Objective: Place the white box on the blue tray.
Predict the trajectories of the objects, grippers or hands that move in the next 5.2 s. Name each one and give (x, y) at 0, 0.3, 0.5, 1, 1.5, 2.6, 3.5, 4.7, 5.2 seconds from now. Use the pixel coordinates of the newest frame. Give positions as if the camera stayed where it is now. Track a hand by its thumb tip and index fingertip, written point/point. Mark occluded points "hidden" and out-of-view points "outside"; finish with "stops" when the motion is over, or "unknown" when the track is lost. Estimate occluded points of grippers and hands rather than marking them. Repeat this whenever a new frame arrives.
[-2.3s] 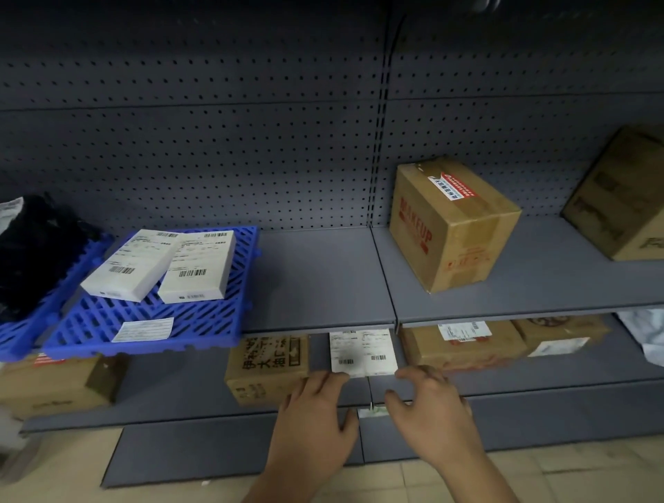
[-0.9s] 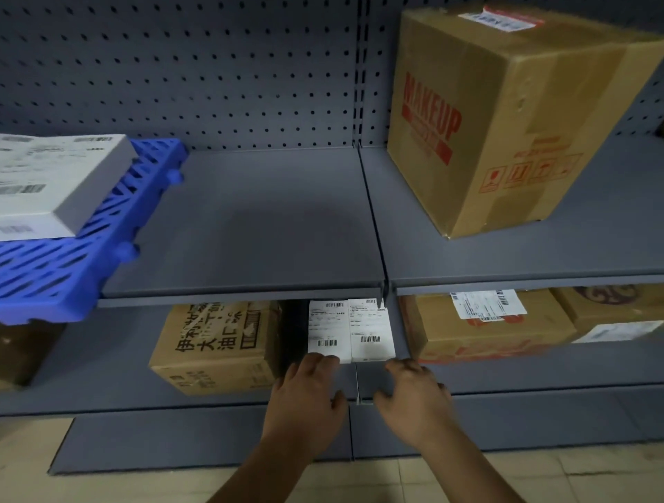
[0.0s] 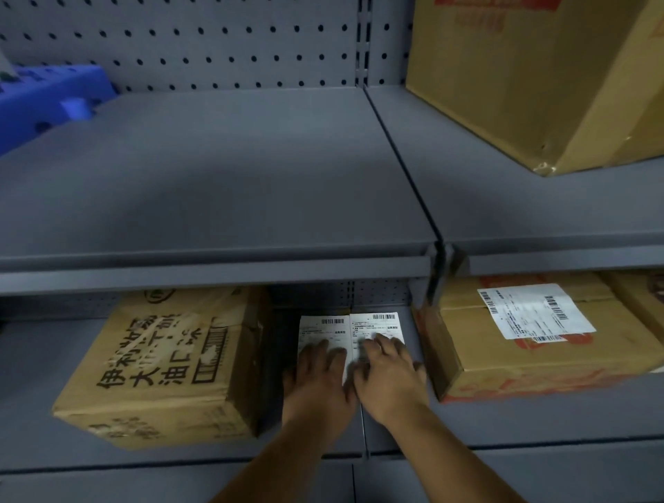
white box with barcode label: (323, 351) (323, 351) (323, 351) (315, 375) (314, 398) (210, 495) hidden hidden hidden
white box with barcode label: (378, 347) (378, 347) (378, 347) (388, 371) (392, 397) outside hidden hidden hidden
left hand: (355, 371)/(344, 344) (360, 374)/(348, 338) (357, 379)/(348, 339) (352, 409)/(338, 363) (358, 443)/(336, 397) outside/(283, 491) unknown
right hand: (356, 359)/(361, 334) (358, 352)/(362, 330) (360, 357)/(364, 333) (355, 395)/(373, 354) (359, 423)/(379, 371) outside/(422, 429) unknown

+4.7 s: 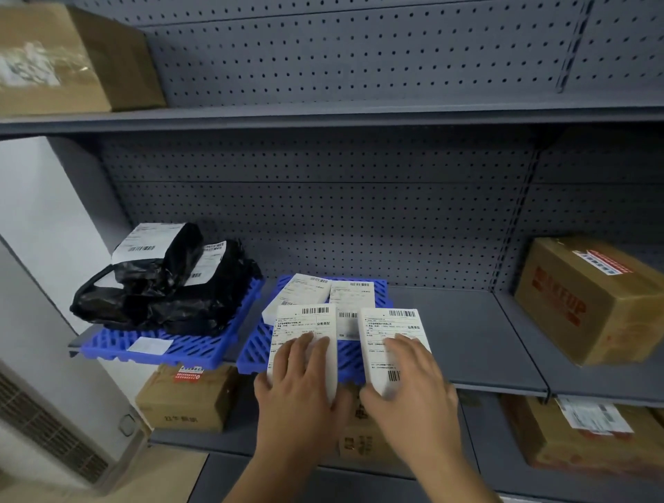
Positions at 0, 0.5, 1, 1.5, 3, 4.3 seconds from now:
white box with barcode label: (304, 351) (274, 295) (284, 283) (290, 276) (286, 285) hidden
white box with barcode label: (395, 351) (351, 300) (352, 288) (348, 283) (344, 289) hidden
left hand: (349, 385)/(329, 342) (305, 324)/(298, 293) (314, 307)/(304, 275) (318, 298)/(308, 269) (339, 315)/(336, 292) outside
right hand: (359, 382)/(383, 333) (321, 320)/(342, 286) (326, 301)/(345, 273) (324, 290)/(345, 266) (354, 315)/(376, 301) outside

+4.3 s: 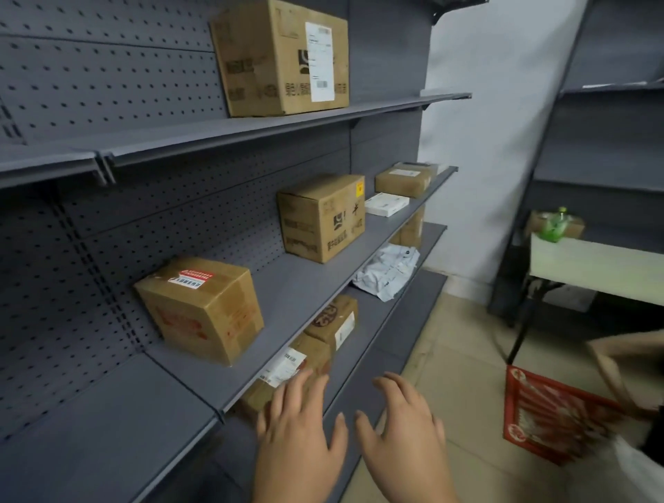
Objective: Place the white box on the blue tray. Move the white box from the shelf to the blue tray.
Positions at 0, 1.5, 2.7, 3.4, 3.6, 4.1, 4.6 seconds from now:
left hand: (345, 426)/(333, 389) (513, 311)/(505, 292) (520, 221)/(516, 213) (511, 200)/(510, 195) (511, 196)/(510, 191) (510, 183)/(508, 177) (470, 174)/(464, 170)
right hand: (357, 408)/(370, 371) (533, 308)/(549, 296) (541, 222)/(551, 213) (526, 199)/(534, 194) (524, 195)/(531, 191) (519, 181)/(523, 175) (477, 175)/(477, 169)

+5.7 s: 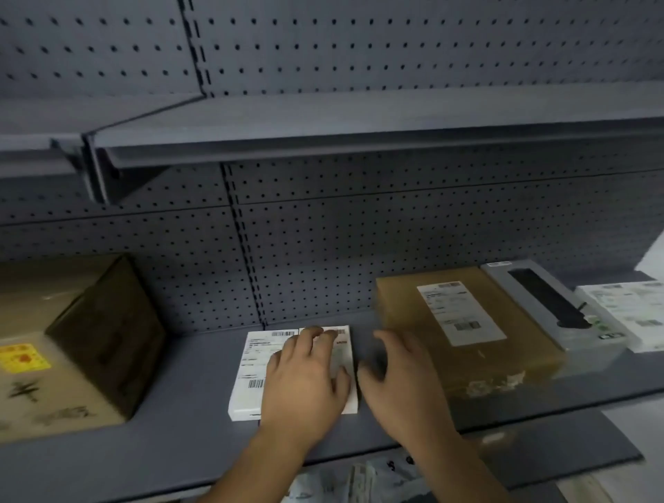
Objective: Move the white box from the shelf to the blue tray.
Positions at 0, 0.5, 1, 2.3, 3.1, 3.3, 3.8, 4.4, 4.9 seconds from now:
white box with barcode label: (259, 373) (259, 373) (258, 367) (218, 361) (130, 476) outside outside hidden hidden
white box with barcode label: (330, 368) (330, 368) (329, 368) (303, 347) (239, 397) (189, 432) outside outside hidden
left hand: (343, 370)/(334, 337) (300, 376)/(289, 351) (290, 382)/(277, 355) (253, 378)/(234, 335) (197, 471)/(153, 430) outside/(87, 490) outside outside unknown
right hand: (362, 363)/(372, 331) (314, 370)/(315, 347) (303, 362)/(305, 346) (265, 367)/(278, 324) (209, 446)/(203, 387) (148, 501)/(143, 429) outside outside unknown

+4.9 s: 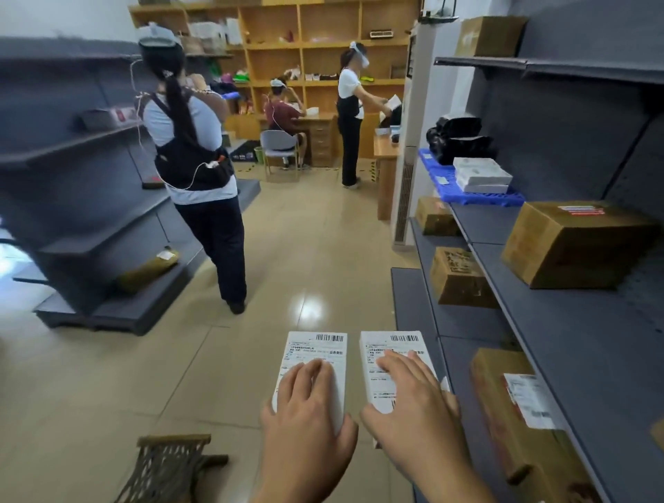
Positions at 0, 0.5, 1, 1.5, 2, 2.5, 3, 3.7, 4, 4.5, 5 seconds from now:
white box with barcode label: (311, 379) (265, 298) (293, 252) (306, 221) (306, 187) (325, 164) (327, 154) (342, 138) (354, 133) (386, 122) (413, 111)
white box with barcode label: (399, 378) (338, 298) (349, 252) (354, 222) (344, 191) (360, 167) (359, 157) (370, 142) (381, 135) (410, 127) (434, 123)
left hand: (355, 421)/(336, 371) (295, 326)/(287, 297) (316, 274)/(309, 253) (326, 238)/(318, 223) (319, 202)/(315, 189) (337, 174)/(332, 163) (338, 163)/(333, 152) (350, 148)/(349, 139) (362, 143)/(360, 134) (395, 135)/(395, 129) (418, 131)/(427, 124)
right hand: (365, 403)/(374, 351) (309, 313)/(321, 282) (326, 261)/(336, 240) (336, 229)/(342, 214) (326, 195)/(335, 185) (345, 172)/(353, 163) (347, 160)/(353, 151) (358, 147)/(365, 138) (369, 139)/(375, 131) (397, 131)/(408, 126) (424, 129)/(440, 122)

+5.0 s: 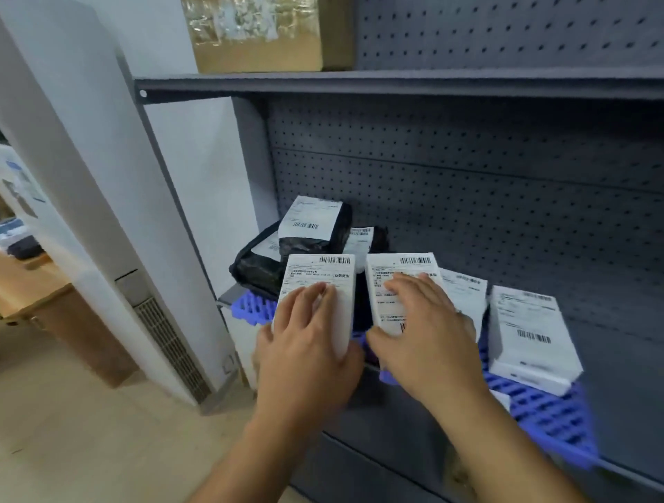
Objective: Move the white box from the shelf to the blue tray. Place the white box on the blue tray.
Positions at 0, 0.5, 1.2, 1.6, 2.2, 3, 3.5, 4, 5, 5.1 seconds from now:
white box with barcode label: (315, 304) (460, 269) (495, 265) (490, 270) (496, 276) (512, 279) (512, 279) hidden hidden hidden
white box with barcode label: (407, 299) (518, 301) (534, 315) (536, 317) (520, 329) (514, 325) (514, 325) (514, 325) hidden hidden
left hand: (355, 340)/(332, 291) (477, 309)/(452, 262) (507, 299)/(491, 257) (501, 293)/(488, 257) (501, 291)/(491, 259) (623, 329)/(606, 296) outside outside unknown
right hand: (373, 323)/(386, 275) (503, 309)/(519, 268) (525, 298)/(539, 271) (520, 291)/(536, 270) (539, 284)/(551, 269) (654, 331)/outside outside unknown

